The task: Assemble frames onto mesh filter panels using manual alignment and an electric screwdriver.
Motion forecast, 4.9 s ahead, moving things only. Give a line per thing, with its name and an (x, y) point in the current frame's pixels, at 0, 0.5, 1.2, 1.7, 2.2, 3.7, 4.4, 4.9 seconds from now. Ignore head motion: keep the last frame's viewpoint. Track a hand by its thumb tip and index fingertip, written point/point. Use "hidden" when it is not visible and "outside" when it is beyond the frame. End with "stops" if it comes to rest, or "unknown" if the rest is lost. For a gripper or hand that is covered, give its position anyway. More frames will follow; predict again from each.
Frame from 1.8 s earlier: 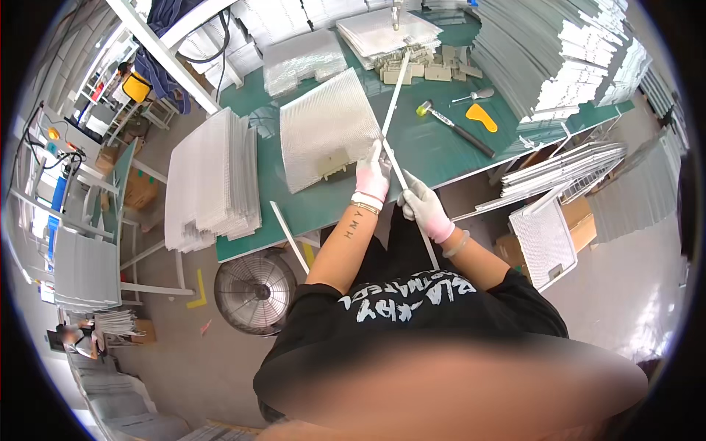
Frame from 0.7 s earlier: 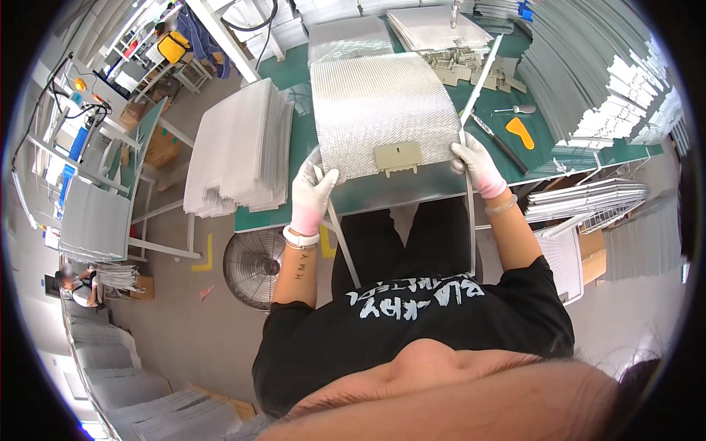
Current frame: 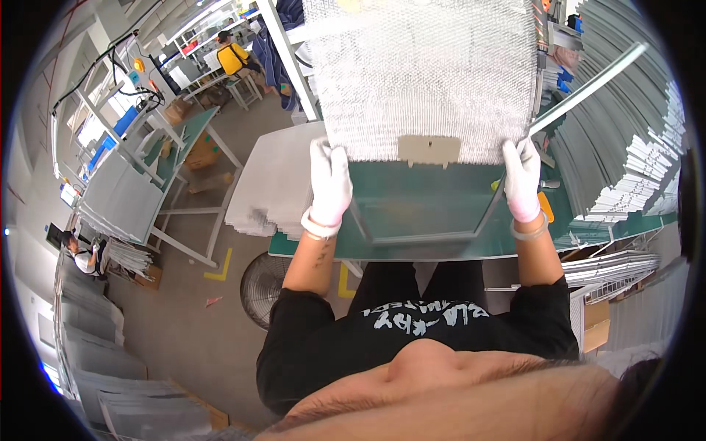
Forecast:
metal frame strip: (430, 198) (434, 184) (432, 184) (433, 187) (430, 167) (431, 176) (441, 281) (440, 283)
mesh filter panel with latch: (425, 77) (437, 64) (436, 90) (430, 94) (430, 142) (434, 164) (445, 250) (445, 255)
left hand: (336, 151)/(336, 142) (372, 145)/(370, 133) (359, 141)/(360, 131) (366, 144)/(365, 137) (375, 185)/(373, 174) (344, 156)/(345, 155) (386, 268)/(407, 243) (372, 244)/(381, 240)
right hand: (502, 140)/(509, 153) (500, 144)/(502, 145) (501, 138)/(500, 121) (504, 139)/(507, 130) (485, 180)/(483, 170) (505, 146)/(501, 141) (532, 266)/(522, 270) (531, 271)/(521, 273)

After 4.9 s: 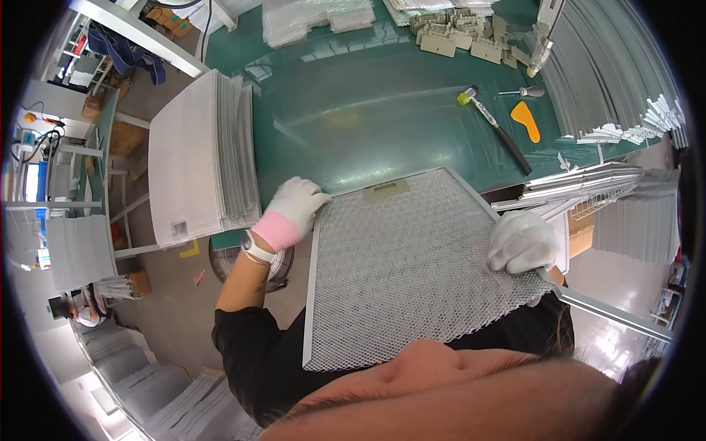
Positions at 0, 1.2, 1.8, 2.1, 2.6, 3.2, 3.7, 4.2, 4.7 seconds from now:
metal frame strip: (408, 270) (397, 221) (394, 200) (396, 205) (370, 113) (365, 92) (365, 95) (363, 106) (360, 124)
mesh filter panel with latch: (408, 270) (397, 221) (394, 200) (396, 205) (370, 113) (365, 92) (365, 95) (363, 106) (360, 124)
left hand: (316, 208)/(326, 198) (219, 232)/(299, 207) (313, 257)/(295, 254) (323, 282)/(318, 268) (259, 112)/(259, 100) (342, 168)/(299, 149) (290, 117)/(274, 97) (241, 106)/(235, 106) (250, 111)/(238, 97)
right hand: (525, 282)/(511, 272) (533, 180)/(515, 173) (520, 146)/(504, 156) (503, 227)/(494, 214) (487, 57)/(503, 83) (465, 31)/(483, 57) (469, 34)/(487, 57) (465, 44)/(485, 21) (478, 77)/(461, 43)

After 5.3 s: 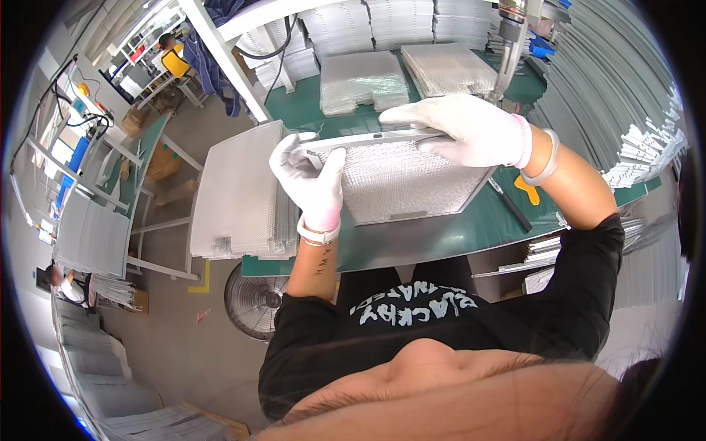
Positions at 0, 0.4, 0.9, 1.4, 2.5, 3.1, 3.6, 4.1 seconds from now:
metal frame strip: (403, 179) (403, 175) (399, 175) (397, 176) (406, 177) (403, 166) (388, 187) (400, 179)
mesh filter panel with latch: (403, 179) (403, 175) (399, 175) (397, 176) (406, 177) (403, 166) (388, 187) (400, 179)
mallet with black handle: (505, 198) (505, 198) (505, 198) (505, 198) (505, 198) (505, 198) (497, 181) (474, 192)
left hand: (344, 152)/(300, 137) (337, 139)/(300, 131) (314, 139)/(290, 122) (319, 147)/(304, 128) (334, 146)/(316, 129) (312, 133)/(297, 116) (456, 155)/(469, 148) (452, 154)/(442, 148)
right hand: (429, 145)/(397, 123) (429, 139)/(381, 115) (422, 138)/(377, 120) (424, 137)/(376, 119) (383, 143)/(381, 121) (501, 153)/(504, 134) (499, 200)/(499, 193) (469, 213)/(462, 205)

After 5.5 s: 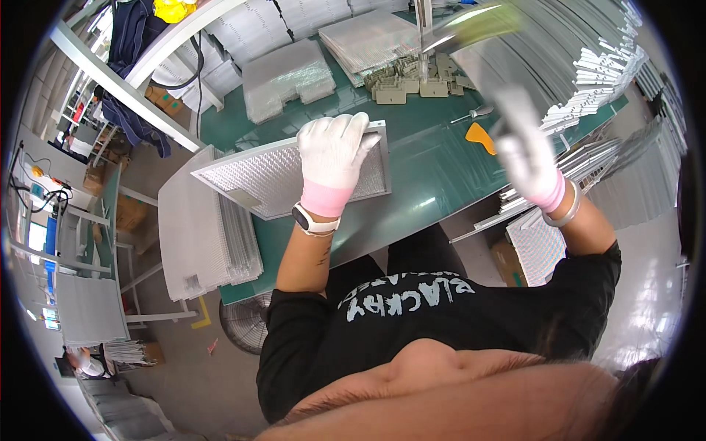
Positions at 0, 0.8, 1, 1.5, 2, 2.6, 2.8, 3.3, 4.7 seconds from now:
metal frame strip: (292, 176) (290, 167) (291, 157) (284, 151) (282, 147) (282, 151) (281, 164) (342, 219) (404, 247)
mesh filter panel with latch: (292, 176) (290, 167) (291, 157) (284, 151) (282, 147) (282, 151) (281, 164) (342, 219) (402, 259)
mallet with black handle: (499, 88) (438, 151) stops
orange electric screwdriver with screw feeder: (425, 17) (425, 17) (360, 0) (316, 26) (312, 40) (392, 50) (365, 35) (350, 61) (344, 162)
left hand: (375, 142)/(362, 120) (396, 139)/(379, 144) (404, 124)/(388, 132) (401, 118)/(389, 121) (405, 124)/(397, 119) (405, 131)/(385, 98) (398, 138)/(389, 136) (355, 289)/(352, 282) (378, 253)/(372, 242)
right hand: (501, 140)/(499, 95) (452, 50)/(448, 28) outside outside outside outside outside outside (363, 146)/(315, 148)

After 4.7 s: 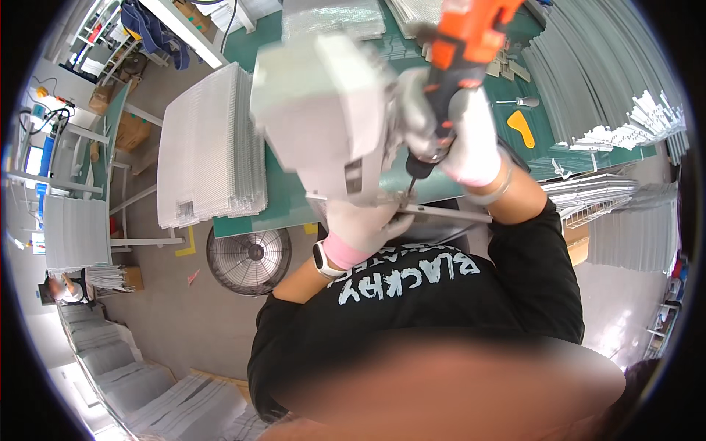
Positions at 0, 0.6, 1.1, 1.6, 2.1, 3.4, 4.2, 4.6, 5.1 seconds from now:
metal frame strip: (430, 214) (432, 216) (385, 195) (402, 158) (552, 244) (554, 250) stops
mesh filter panel with latch: (425, 226) (427, 227) (385, 195) (402, 158) (552, 244) (554, 250) stops
orange electric screwdriver with screw feeder: (403, 105) (419, 113) hidden hidden hidden outside stops
fine notched mesh sheet: hidden hidden hidden (203, 135) (203, 135) (136, 131) (365, 110) (370, 91) (370, 91)
coarse notched mesh sheet: hidden hidden hidden hidden (355, 12) (355, 12) (332, 6) outside (355, 105)
left hand: (404, 213)/(402, 200) (412, 216)/(416, 193) (384, 148)/(368, 136) (404, 57)/(380, 41) (243, 169)/(210, 152) (97, 200)/(97, 187) (353, 176)/(335, 144) (349, 155)/(326, 131) (332, 155)/(300, 135)
right hand: (479, 89)/(392, 75) (495, 119)/(405, 59) unknown

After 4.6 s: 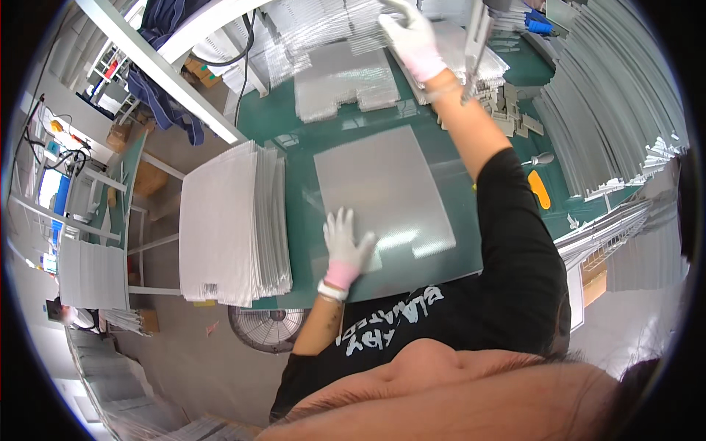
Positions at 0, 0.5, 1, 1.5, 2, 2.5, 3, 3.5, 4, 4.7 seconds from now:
coarse notched mesh sheet: (325, 39) (373, 193) (382, 191) (379, 191) (394, 199) stops
notched mesh sheet: (458, 53) (458, 53) (458, 53) (458, 53) (458, 53) (458, 53) (458, 53) (440, 49) (450, 52) (390, 168)
left hand: (369, 235)/(346, 210) (353, 238)/(321, 218) (356, 224)/(326, 206) (355, 223)/(327, 205) (357, 230)/(347, 201) (372, 241)/(341, 208) (357, 241)/(325, 214) (345, 261)/(318, 235) (347, 260)/(322, 234) (350, 234)/(338, 210)
right hand: (383, 22)/(380, 7) (448, 225)/(446, 205) (442, 212)/(443, 193) (441, 212)/(443, 192) (432, 85)/(442, 85) (422, 81)/(440, 68) (421, 79)/(445, 69) (424, 86)/(446, 73) (448, 51)/(467, 46) (463, 218)/(487, 169)

